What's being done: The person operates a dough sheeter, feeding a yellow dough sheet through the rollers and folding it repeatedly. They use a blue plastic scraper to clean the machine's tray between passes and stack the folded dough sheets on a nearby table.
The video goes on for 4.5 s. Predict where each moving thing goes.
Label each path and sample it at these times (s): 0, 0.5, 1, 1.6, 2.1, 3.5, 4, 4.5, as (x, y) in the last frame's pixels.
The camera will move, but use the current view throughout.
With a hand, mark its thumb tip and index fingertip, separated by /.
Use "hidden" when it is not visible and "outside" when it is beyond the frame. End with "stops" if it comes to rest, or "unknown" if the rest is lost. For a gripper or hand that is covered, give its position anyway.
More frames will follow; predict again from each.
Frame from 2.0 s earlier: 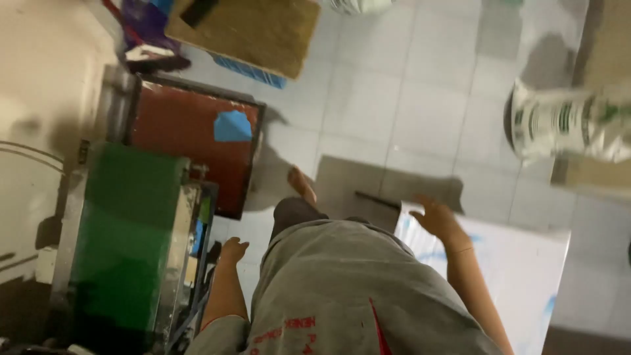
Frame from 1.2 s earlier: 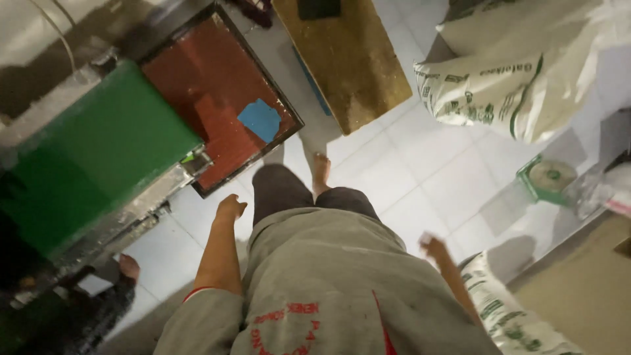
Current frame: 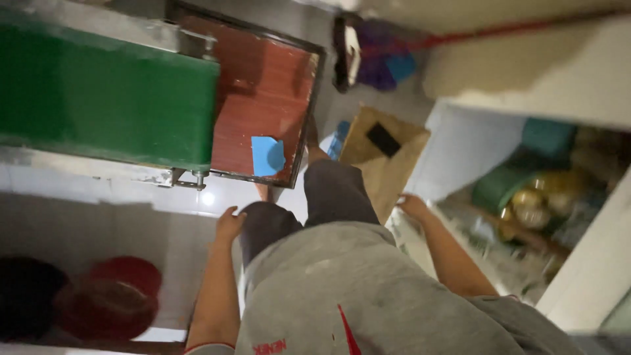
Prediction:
blue plastic scraper: (267, 156) (267, 156) (267, 156) (267, 156) (267, 156) (268, 116) (257, 68) (241, 93)
left hand: (245, 211)/(236, 206) (297, 218)/(279, 220) (280, 210)/(260, 211) (273, 209)/(267, 207) (287, 175)/(276, 178) (264, 140)/(253, 133) (251, 151)/(235, 148) (234, 166)/(219, 169)
right hand: (395, 203)/(397, 195) (327, 173)/(333, 137) (306, 163)/(298, 128) (312, 150)/(301, 147) (318, 146)/(310, 146) (267, 127)/(270, 123) (270, 85)/(271, 83) (250, 99)/(251, 98)

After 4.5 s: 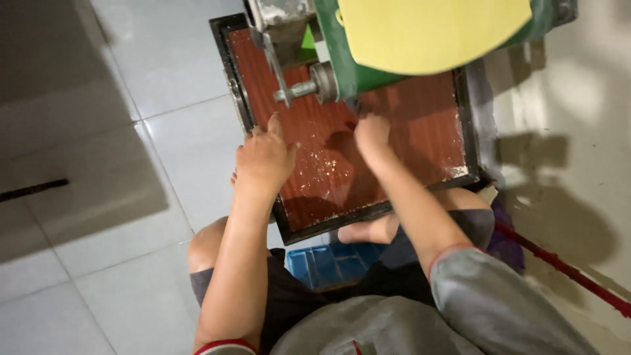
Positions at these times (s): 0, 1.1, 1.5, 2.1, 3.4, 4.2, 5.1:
blue plastic scraper: (354, 106) (346, 131) (342, 151) (406, 154) (381, 170) (311, 194) (311, 194)
yellow dough sheet: (432, 32) (432, 32) (432, 32) (432, 32) (408, 82) (385, 79) (377, 63)
left hand: (297, 147)/(273, 124) (299, 146)/(276, 127) (298, 146)/(277, 130) (293, 168)/(280, 150) (380, 173)/(365, 141) (315, 170)/(311, 156) (351, 123)/(329, 125)
right hand: (362, 120)/(362, 121) (357, 152)/(354, 145) (353, 169)/(353, 170) (402, 181)/(406, 176) (379, 176)/(381, 166) (357, 183)/(361, 168) (428, 98)/(436, 106)

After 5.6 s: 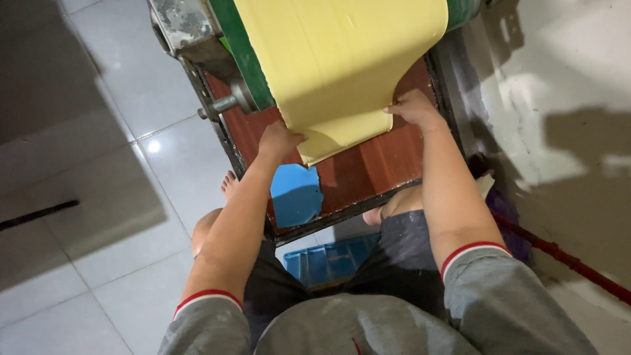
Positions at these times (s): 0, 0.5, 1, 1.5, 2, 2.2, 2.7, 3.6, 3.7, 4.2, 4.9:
yellow dough sheet: (337, 71) (335, 73) (336, 67) (338, 64) (343, 74) (344, 75) (342, 79) (336, 87) (336, 87) (332, 98) (335, 90)
left hand: (307, 139)/(291, 135) (301, 148)/(292, 137) (294, 123)/(282, 130) (309, 118)/(287, 93) (307, 113)/(305, 105) (308, 114)/(306, 107) (306, 128)/(300, 119) (265, 137)/(255, 143) (293, 152)/(290, 166) (279, 87)/(252, 62) (293, 168)/(310, 155)
right hand: (382, 110)/(398, 104) (381, 127)/(386, 117) (398, 88)/(424, 64) (411, 68)/(412, 40) (413, 66)/(413, 46) (404, 74)/(402, 60) (384, 94)/(381, 76) (407, 85)/(427, 84) (423, 59)/(430, 51) (416, 75)/(428, 57) (414, 80)/(425, 63)

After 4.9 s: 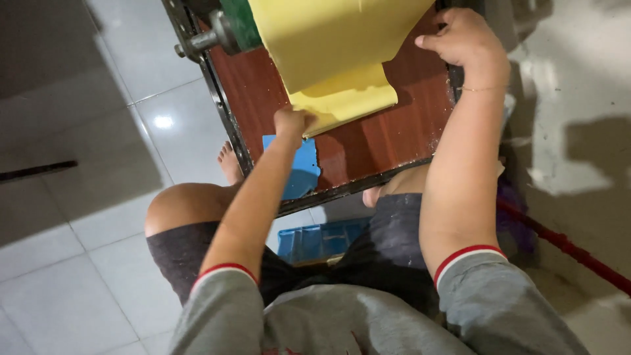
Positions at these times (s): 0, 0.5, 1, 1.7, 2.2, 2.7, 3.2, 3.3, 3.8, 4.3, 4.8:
yellow dough sheet: (337, 57) (334, 61) (338, 61) (339, 57) (337, 59) (347, 58) (348, 62) (348, 64) (342, 69) (338, 71) (338, 65)
left hand: (288, 138)/(307, 126) (294, 83)/(281, 52) (300, 102)/(277, 87) (302, 116)/(298, 119) (303, 132)/(297, 135) (304, 75)/(272, 89) (312, 103)/(284, 111) (315, 110)/(289, 120) (316, 135)/(302, 140) (313, 134)/(303, 139) (307, 80)/(271, 46)
right hand: (418, 41)/(433, 23) (401, 18)/outside (376, 86)/(407, 68) (390, 89)/(396, 95) (388, 90)/(409, 86) (408, 46)/(407, 32) (396, 83)/(398, 79) (395, 90)/(396, 86) (391, 107)/(403, 109) (390, 105)/(400, 105) (401, 52)/(414, 22)

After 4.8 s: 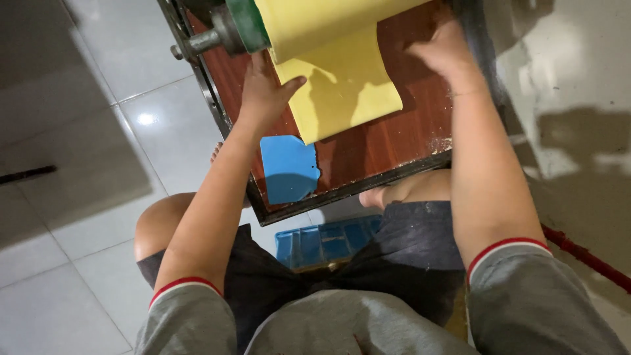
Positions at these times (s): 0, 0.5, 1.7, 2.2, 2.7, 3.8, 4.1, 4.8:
yellow dough sheet: (335, 61) (343, 59) (343, 68) (337, 73) (334, 73) (339, 67) (344, 66) (345, 70)
left hand: (303, 78)/(265, 41) (307, 65)/(304, 58) (314, 119)/(298, 131) (314, 132)/(303, 143) (311, 134)/(297, 144) (301, 53)/(302, 44) (306, 63)/(304, 68) (318, 91)/(282, 105)

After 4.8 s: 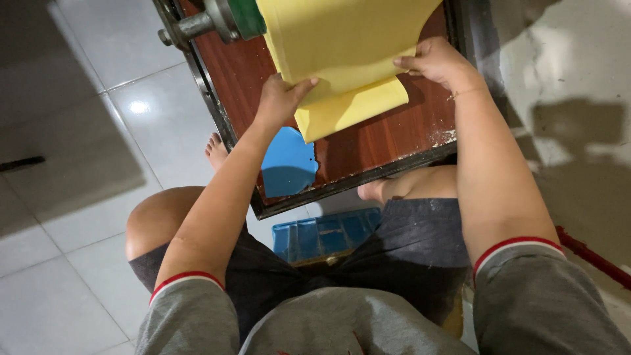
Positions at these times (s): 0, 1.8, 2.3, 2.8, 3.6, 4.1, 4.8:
left hand: (317, 80)/(279, 96) (310, 75)/(273, 38) (303, 41)/(299, 25) (306, 57)/(306, 48) (319, 116)/(290, 123) (316, 131)/(303, 141) (302, 105)/(267, 86)
right hand: (393, 63)/(398, 64) (404, 49)/(427, 27) unknown

